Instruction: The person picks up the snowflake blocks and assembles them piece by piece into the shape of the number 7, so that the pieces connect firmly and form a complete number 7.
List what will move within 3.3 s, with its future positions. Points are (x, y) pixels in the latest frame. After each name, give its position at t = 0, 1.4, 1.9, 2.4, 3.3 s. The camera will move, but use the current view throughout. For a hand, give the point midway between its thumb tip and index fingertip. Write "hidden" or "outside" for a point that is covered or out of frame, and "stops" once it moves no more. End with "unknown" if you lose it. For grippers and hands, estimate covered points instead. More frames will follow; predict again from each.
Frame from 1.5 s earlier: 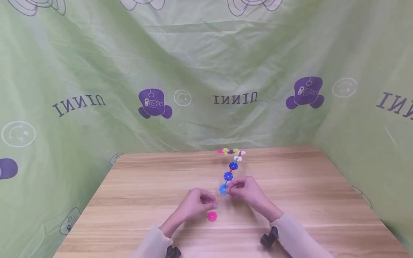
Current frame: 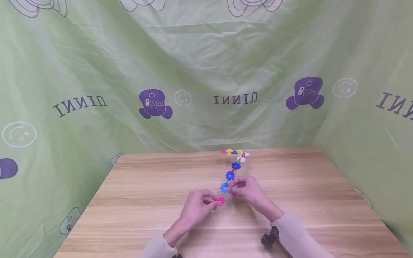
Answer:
pink snowflake block: (221, 201) (222, 195) (222, 197) (219, 204) (217, 217)
multicolored snowflake block assembly shaped like a 7: (236, 166) (236, 167) (235, 166) (226, 170) (218, 180)
left hand: (221, 204) (222, 200) (222, 200) (205, 180) (197, 168)
right hand: (229, 190) (228, 192) (228, 192) (224, 198) (219, 210)

